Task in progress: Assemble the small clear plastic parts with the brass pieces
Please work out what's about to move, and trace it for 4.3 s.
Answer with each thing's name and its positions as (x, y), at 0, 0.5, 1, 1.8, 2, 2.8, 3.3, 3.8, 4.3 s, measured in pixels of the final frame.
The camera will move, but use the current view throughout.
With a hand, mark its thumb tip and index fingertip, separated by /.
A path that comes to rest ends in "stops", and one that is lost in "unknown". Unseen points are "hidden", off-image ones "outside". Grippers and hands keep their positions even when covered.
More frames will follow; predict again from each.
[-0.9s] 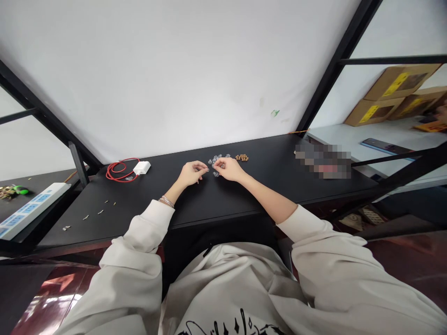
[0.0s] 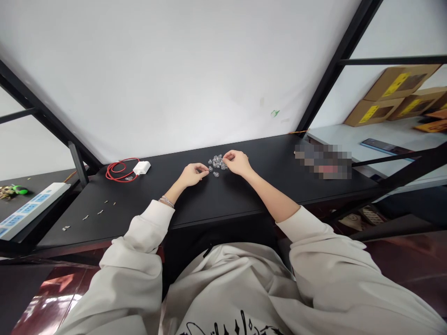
bunch of small clear plastic parts: (217, 164) (215, 164) (205, 163) (206, 163) (205, 161) (208, 160) stops
left hand: (208, 173)/(207, 172) (218, 172)/(213, 163) (199, 168)/(201, 162) (198, 166)/(200, 161) (199, 163)/(200, 156) (203, 163)/(208, 158) (204, 163)/(208, 159) (207, 161)/(210, 162) (207, 161)/(210, 161)
right hand: (224, 160)/(224, 159) (217, 158)/(220, 150) (203, 167)/(204, 157) (207, 165)/(209, 165) (206, 166)/(209, 166) (208, 163)/(209, 160) stops

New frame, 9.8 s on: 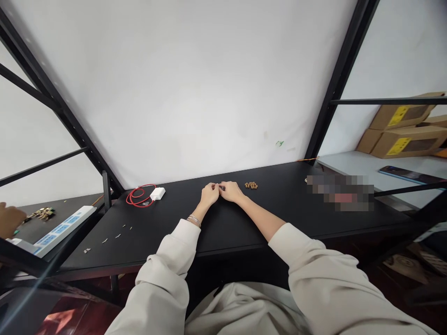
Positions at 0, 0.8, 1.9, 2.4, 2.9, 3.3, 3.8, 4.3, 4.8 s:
bunch of small clear plastic parts: (219, 188) (229, 192) (227, 198) (227, 199) (227, 201) (227, 202) (224, 199) stops
left hand: (217, 185)/(219, 186) (238, 204)/(229, 182) (232, 200)/(232, 188) (228, 210)/(230, 199) (228, 207)/(231, 199) (230, 206)/(232, 193) (229, 202)/(229, 191) (224, 202)/(225, 192) (224, 203)/(226, 193)
right hand: (218, 187)/(217, 191) (230, 170)/(223, 177) (222, 181)/(218, 185) (224, 190)/(219, 190) (224, 191)/(219, 192) (223, 187)/(219, 189) stops

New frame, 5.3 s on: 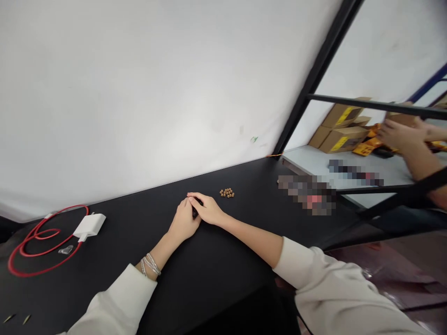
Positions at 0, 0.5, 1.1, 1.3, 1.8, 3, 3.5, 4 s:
bunch of small clear plastic parts: (195, 212) (190, 201) (197, 201) (197, 201) (195, 201) (194, 201) (194, 202) (197, 203)
left hand: (198, 210)/(199, 198) (196, 202)/(197, 193) (195, 201)/(194, 199) (195, 202)/(194, 200) (193, 206)/(192, 202) (191, 199)/(192, 194) (189, 195)/(191, 189) (192, 199)/(193, 194)
right hand: (191, 197)/(185, 195) (188, 192)/(184, 193) (221, 176)/(218, 174) (221, 183)/(220, 180) (220, 189)/(216, 185) (218, 182)/(214, 182) (199, 189)/(201, 188) (198, 195)/(198, 191)

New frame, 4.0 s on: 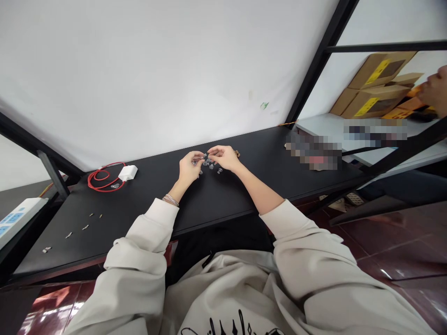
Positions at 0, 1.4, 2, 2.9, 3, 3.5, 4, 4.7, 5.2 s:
right hand: (208, 157)/(208, 154) (205, 161)/(205, 155) (204, 162)/(205, 156) (205, 154)/(208, 154) (208, 151)/(211, 152) (234, 141)/(233, 142) (229, 156)/(228, 153) (217, 146)/(218, 147) (210, 158)/(211, 155)

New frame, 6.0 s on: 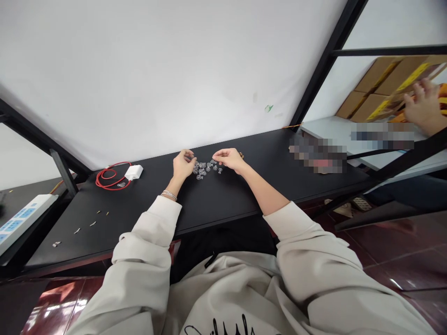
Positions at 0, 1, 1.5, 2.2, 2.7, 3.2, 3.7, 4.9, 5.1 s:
bunch of small clear plastic parts: (205, 168) (210, 167) stops
left hand: (194, 159)/(193, 155) (211, 167)/(211, 165) (218, 175)/(219, 172) (211, 168)/(213, 167) (209, 166)/(212, 163) (210, 166)/(210, 161) (211, 166)/(210, 159) (211, 163)/(208, 160) (213, 162)/(208, 160)

